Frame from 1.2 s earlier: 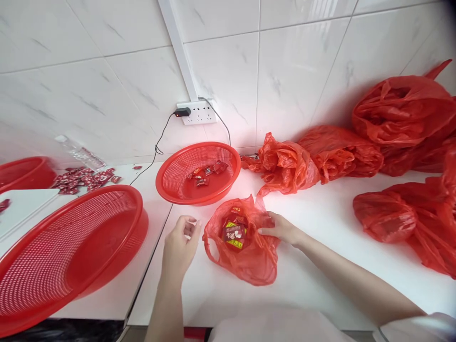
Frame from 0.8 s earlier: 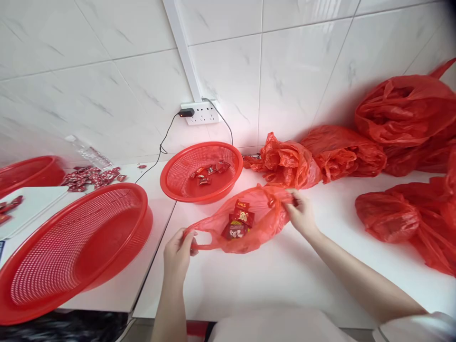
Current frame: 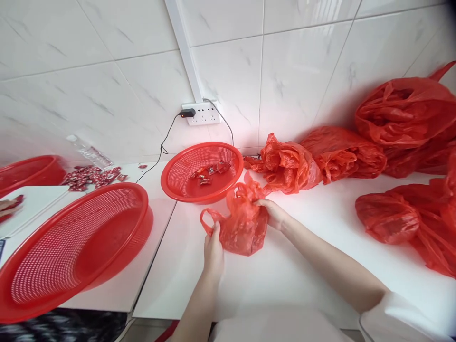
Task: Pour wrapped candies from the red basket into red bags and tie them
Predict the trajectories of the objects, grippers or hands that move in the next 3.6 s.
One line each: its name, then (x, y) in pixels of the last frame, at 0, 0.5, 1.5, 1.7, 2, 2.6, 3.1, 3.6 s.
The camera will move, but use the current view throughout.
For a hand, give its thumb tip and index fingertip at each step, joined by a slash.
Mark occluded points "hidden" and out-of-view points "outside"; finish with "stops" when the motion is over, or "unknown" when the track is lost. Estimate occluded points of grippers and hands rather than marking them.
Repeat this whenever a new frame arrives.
red plastic bag of candies: (243, 223) (242, 194) (249, 195) (251, 204) (245, 205) (253, 195) (259, 200) (258, 206)
left hand: (220, 221)/(224, 217) (210, 173)/(223, 172) (221, 177)/(226, 176) (227, 180)/(229, 179) (225, 182)/(220, 186) (244, 181)/(253, 181) (257, 192)/(263, 197) (245, 184)/(240, 191)
right hand: (255, 203)/(250, 201) (275, 160)/(258, 162) (263, 172)/(259, 166) (266, 168)/(259, 177) (250, 207)/(246, 203) (265, 172)/(261, 172) (264, 175)/(269, 181) (266, 175)/(262, 179)

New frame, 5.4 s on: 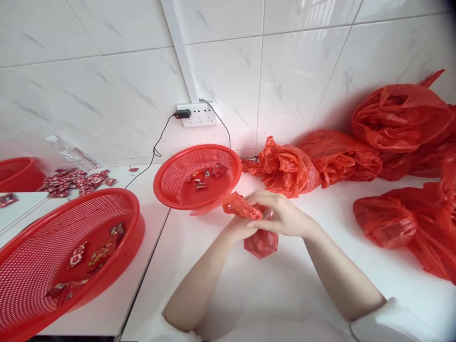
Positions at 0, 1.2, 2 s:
red plastic bag of candies: (259, 236) (255, 199) (259, 219)
right hand: (253, 218)/(252, 217) (268, 201)/(267, 203) (260, 205)/(247, 191)

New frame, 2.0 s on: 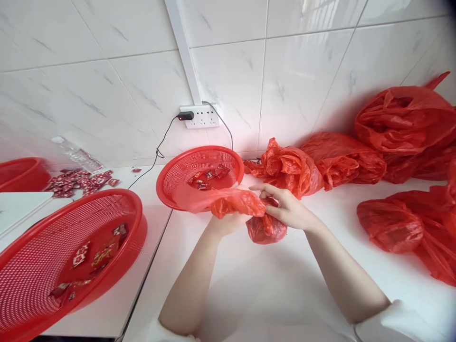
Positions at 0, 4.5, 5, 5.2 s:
red plastic bag of candies: (262, 220) (252, 223) (256, 226) (256, 231)
left hand: (256, 208)/(250, 203) (247, 207)/(248, 200) unknown
right hand: (263, 206)/(250, 192) (281, 198)/(277, 195) (274, 198)/(274, 190) (277, 201)/(271, 189)

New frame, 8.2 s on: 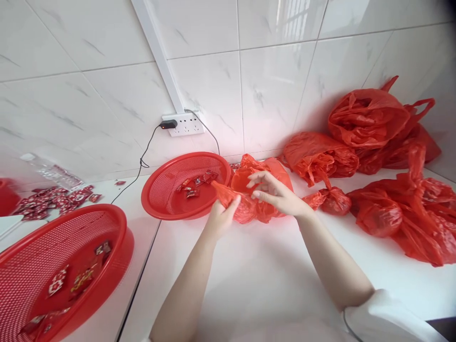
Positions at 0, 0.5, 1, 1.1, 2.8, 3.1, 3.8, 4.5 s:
thin red plastic bag: (253, 193) (234, 189) (247, 213) (248, 210) (253, 226) (251, 229) (245, 233) (243, 235)
left hand: (242, 197)/(241, 189) (212, 185)/(220, 184) (241, 214)/(242, 205) (229, 207)/(228, 210) (238, 236)/(239, 229) unknown
right hand: (256, 200)/(250, 188) (273, 173)/(264, 170) (261, 190)/(258, 185) (271, 182)/(268, 182) (275, 214)/(282, 219) unknown

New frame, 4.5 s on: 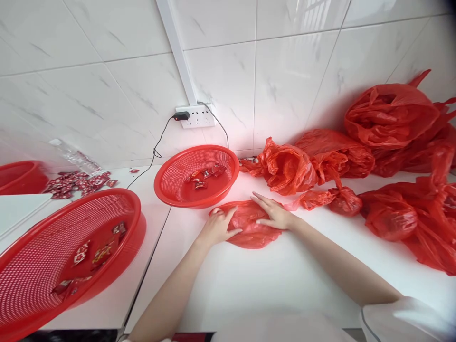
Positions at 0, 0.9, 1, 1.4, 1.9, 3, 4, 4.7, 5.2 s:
small round red basket: (196, 176) (200, 172) (202, 169) (209, 162) (211, 166) (228, 165) (239, 165) (220, 163) (221, 164)
thin red plastic bag: (249, 224) (264, 238) stops
red and gold candy packet: hidden (224, 161) (228, 162) (228, 182) (231, 187) (240, 184) (249, 189) (237, 186) (238, 187)
dark wrapped candy: hidden hidden hidden hidden hidden (241, 195) (281, 244) stops
dark red and silver wrapped candy: hidden hidden hidden hidden hidden (227, 202) (228, 203) (249, 205) (260, 240)
small orange-red wrapped candy: hidden (195, 157) (198, 155) hidden hidden hidden hidden (229, 199) (230, 199)
left hand: (242, 230)/(237, 209) (207, 212)/(206, 212) (210, 214)/(211, 213) (216, 218)/(219, 210) (217, 217)/(222, 210) (227, 222)/(232, 214) (231, 226)/(235, 216) (223, 219)/(228, 212) (227, 220)/(230, 210)
right hand: (256, 223)/(250, 200) (267, 188)/(262, 180) (266, 177)/(264, 166) (241, 196)/(236, 186) (232, 220)/(225, 211) (243, 194)/(239, 188) (228, 222)/(224, 199) (246, 205)/(242, 209) (248, 204)/(255, 214)

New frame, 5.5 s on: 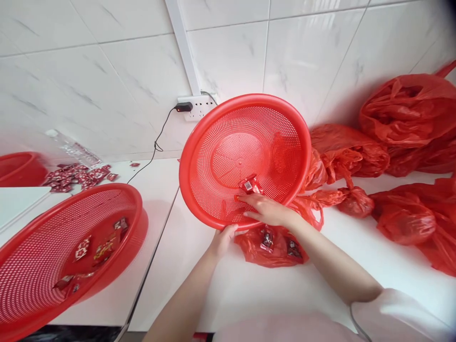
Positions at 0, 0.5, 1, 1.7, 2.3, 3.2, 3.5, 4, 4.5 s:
small round red basket: (244, 161) (233, 161) (230, 161) (242, 166) (234, 163) (235, 164) (233, 164) (219, 161) (213, 148)
red and gold candy packet: (250, 186) (247, 185) (245, 185) (256, 179) (261, 182) (258, 190) (260, 195) (271, 219) (271, 226)
small orange-red wrapped candy: (240, 198) (246, 206) (250, 217) (256, 233) (256, 233) (256, 233) (256, 233) (256, 233) hidden
left hand: (238, 223)/(241, 211) (232, 219)/(237, 211) (230, 218)/(236, 211) (236, 222)/(243, 215) (232, 219)/(238, 211) (232, 219)/(238, 214) (232, 219)/(237, 211) (224, 214)/(229, 204) (221, 222)/(224, 208)
right hand: (246, 211)/(237, 200) (249, 210)/(244, 211) (256, 201)/(258, 207) (261, 181)/(259, 180) (260, 180)/(252, 183) (261, 183)/(255, 186) (260, 185)/(260, 196) (262, 209)/(285, 209) (271, 180)/(264, 191)

